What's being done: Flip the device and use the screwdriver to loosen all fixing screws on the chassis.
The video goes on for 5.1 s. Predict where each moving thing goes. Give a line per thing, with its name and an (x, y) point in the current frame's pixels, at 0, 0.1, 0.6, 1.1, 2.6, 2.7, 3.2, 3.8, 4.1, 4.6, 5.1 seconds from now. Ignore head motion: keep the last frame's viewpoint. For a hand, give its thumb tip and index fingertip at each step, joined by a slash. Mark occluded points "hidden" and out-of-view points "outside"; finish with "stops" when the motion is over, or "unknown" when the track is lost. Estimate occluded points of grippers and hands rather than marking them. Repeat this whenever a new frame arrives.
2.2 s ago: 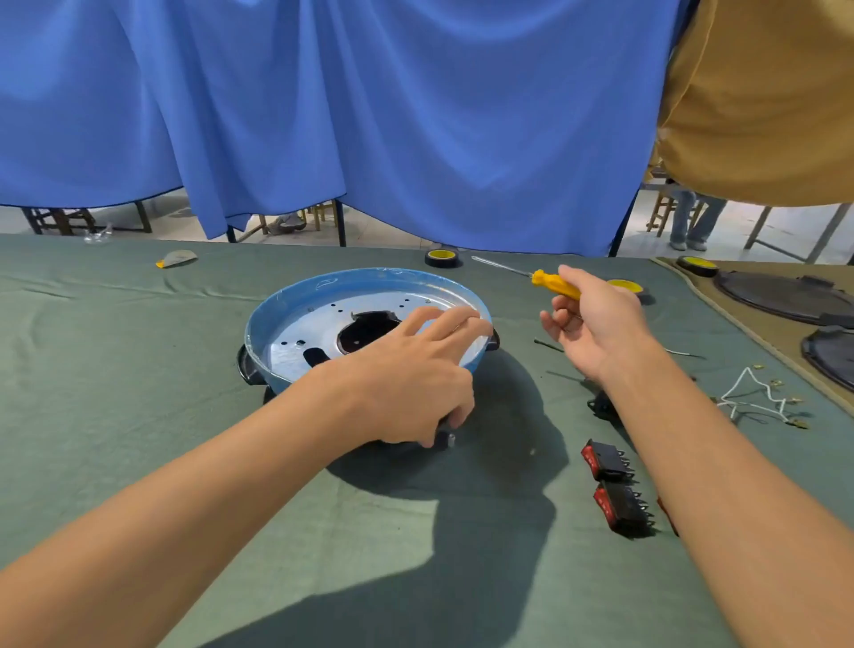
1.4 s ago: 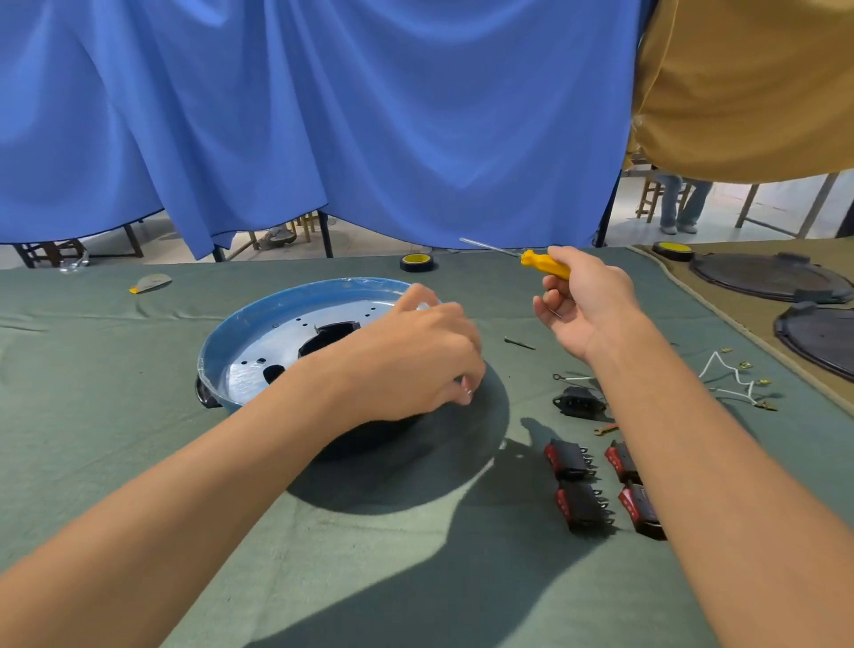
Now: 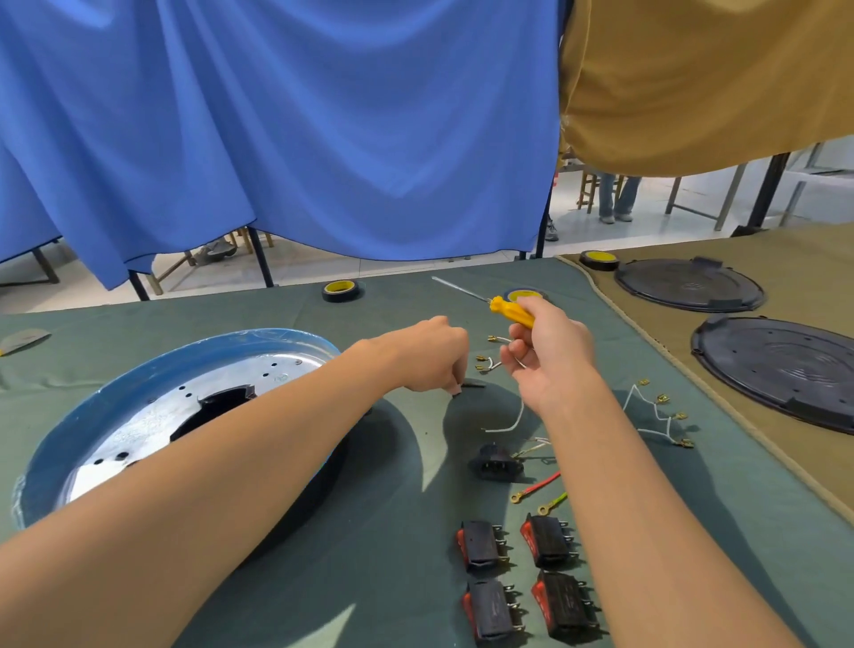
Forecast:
yellow-handled screwdriver: (499, 305) (504, 304) (506, 303) (513, 303) (342, 308) (332, 313) (325, 318) (307, 310) (310, 316) (319, 310) (324, 306)
round blue appliance chassis: (187, 421) (187, 421) (187, 421) (187, 421) (229, 458) (227, 459) (222, 462) (223, 460) (221, 458) (233, 457) (237, 455)
left hand: (459, 382)/(456, 382) (480, 382)/(478, 380) (491, 387)/(493, 375) (492, 375)/(500, 375) (315, 408)/(330, 336) (304, 423)/(328, 366) (301, 410)/(329, 376) (312, 387)/(318, 396) (304, 397)/(327, 382) (312, 388)/(320, 396) (317, 385)/(305, 396)
right hand: (513, 301)/(509, 313) (518, 301)/(514, 313) (521, 299)/(517, 313) (529, 299)/(526, 314) (347, 260)/(358, 299) (338, 264)/(349, 301) (324, 274)/(333, 305) (293, 296)/(315, 292) (304, 310)/(320, 295) (301, 299)/(337, 306) (280, 292)/(335, 283)

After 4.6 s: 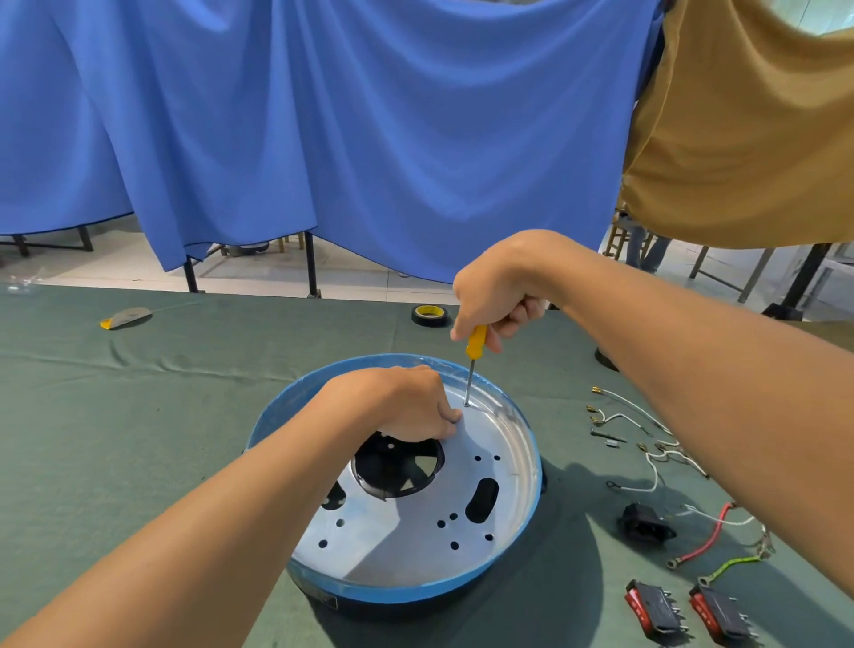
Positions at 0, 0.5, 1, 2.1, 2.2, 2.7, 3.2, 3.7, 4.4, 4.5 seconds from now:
left hand: (461, 418)/(454, 425) (464, 416)/(438, 423) (463, 410)/(445, 416) (464, 415)/(439, 420) (465, 416)/(441, 420) (462, 421)/(456, 423) (466, 428)/(466, 409) (474, 420)/(460, 417) (467, 414)/(445, 414) (465, 413)/(445, 415)
right hand: (458, 330)/(499, 343) (440, 321)/(498, 321) (464, 324)/(481, 324) (463, 338)/(480, 332) (465, 348)/(484, 341) (477, 354)/(489, 354) (474, 341)/(509, 358) (474, 345)/(501, 355) (457, 326)/(503, 343) (472, 337)/(503, 340)

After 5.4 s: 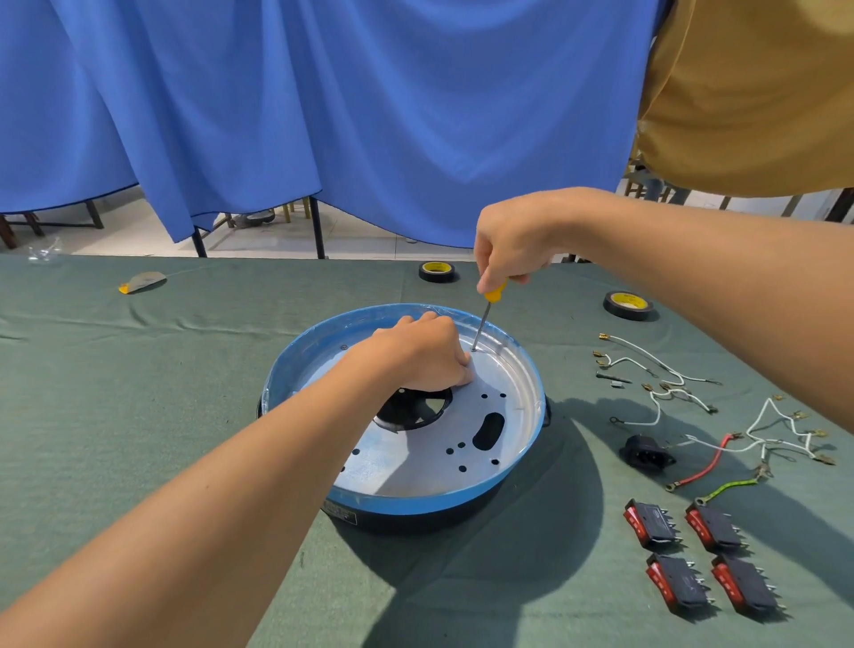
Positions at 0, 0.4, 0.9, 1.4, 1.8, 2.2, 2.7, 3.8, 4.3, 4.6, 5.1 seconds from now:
yellow-handled screwdriver: (494, 294) (495, 299) (487, 291) (490, 295) (478, 336) (458, 302) (479, 293) stops
right hand: (480, 286)/(499, 287) (476, 294)/(514, 301) (433, 253)/(473, 278) (461, 225)/(511, 233) (508, 218)/(511, 248) (397, 230)/(444, 249) (464, 287)/(508, 295) (472, 291)/(501, 290) (465, 278)/(500, 284) (441, 268)/(479, 278) (465, 277)/(483, 278)

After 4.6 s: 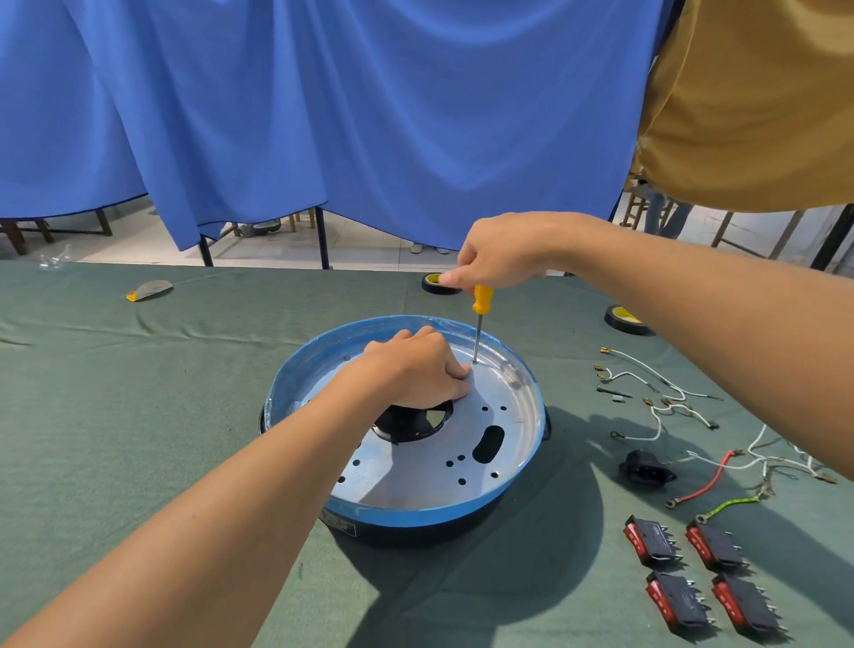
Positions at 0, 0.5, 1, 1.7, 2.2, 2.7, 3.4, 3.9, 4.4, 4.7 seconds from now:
yellow-handled screwdriver: (483, 301) (486, 306) (495, 316) (491, 308) (482, 307) stops
right hand: (444, 281)/(481, 291) (467, 290)/(485, 292) (479, 309)/(516, 314) (475, 298)/(507, 300) (475, 302)/(483, 302) (471, 308)/(480, 302) (479, 299)/(489, 296) (466, 291)/(480, 290) (456, 285)/(501, 282) (473, 294)/(482, 290)

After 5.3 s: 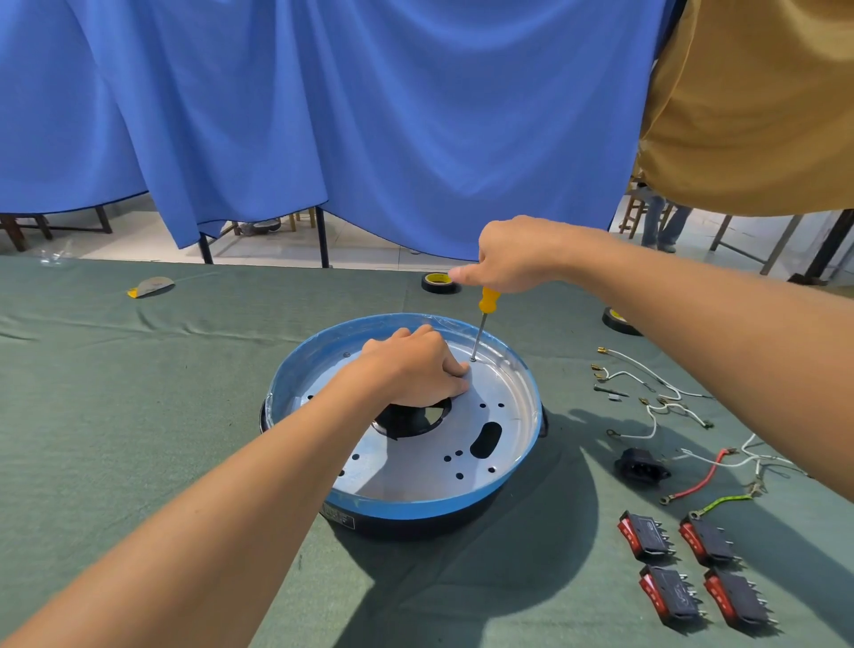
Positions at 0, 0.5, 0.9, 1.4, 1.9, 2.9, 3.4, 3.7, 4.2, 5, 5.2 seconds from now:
left hand: (474, 374)/(466, 371) (474, 374)/(467, 372) (475, 374)/(465, 371) (475, 375)/(466, 372) (474, 374)/(468, 369) (474, 374)/(469, 370) (472, 371)/(460, 379) (475, 360)/(435, 348) (464, 349)/(415, 336) (456, 354)/(409, 341) (455, 354)/(410, 339)
right hand: (454, 273)/(504, 279) (460, 271)/(496, 280) (465, 272)/(497, 284) (478, 291)/(487, 299) (474, 301)/(482, 298) (464, 282)/(508, 291) (488, 302)/(480, 294) (476, 295)/(482, 297) (476, 288)/(489, 294) (465, 275)/(469, 272) (448, 266)/(484, 278)

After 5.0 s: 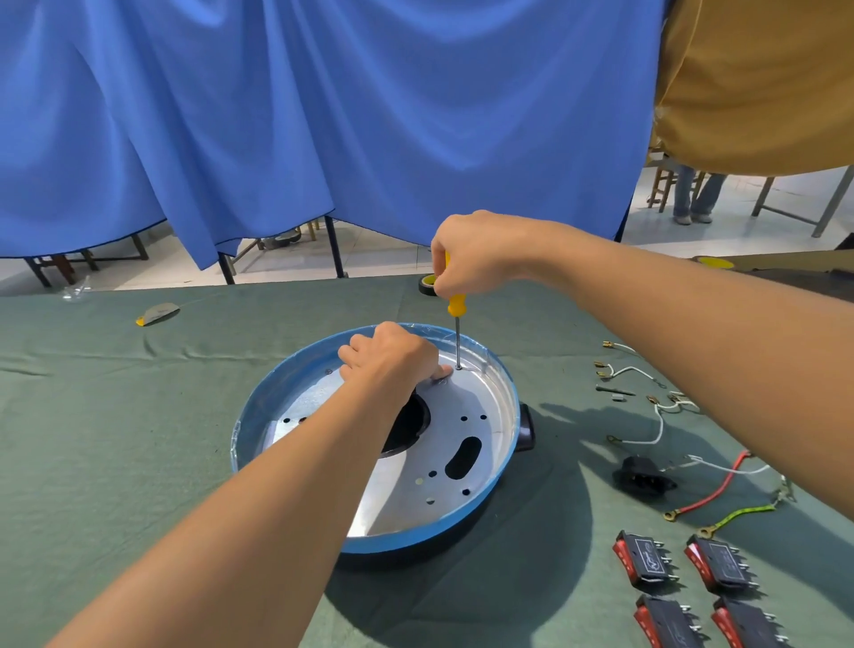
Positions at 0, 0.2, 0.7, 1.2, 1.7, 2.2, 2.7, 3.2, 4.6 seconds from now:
right hand: (439, 281)/(448, 276) (420, 273)/(459, 282) (435, 279)/(466, 285) (451, 268)/(463, 277) (432, 262)/(467, 263) (453, 275)/(471, 266) (447, 271)/(470, 270) (441, 273)/(467, 275) (447, 278)/(462, 280)

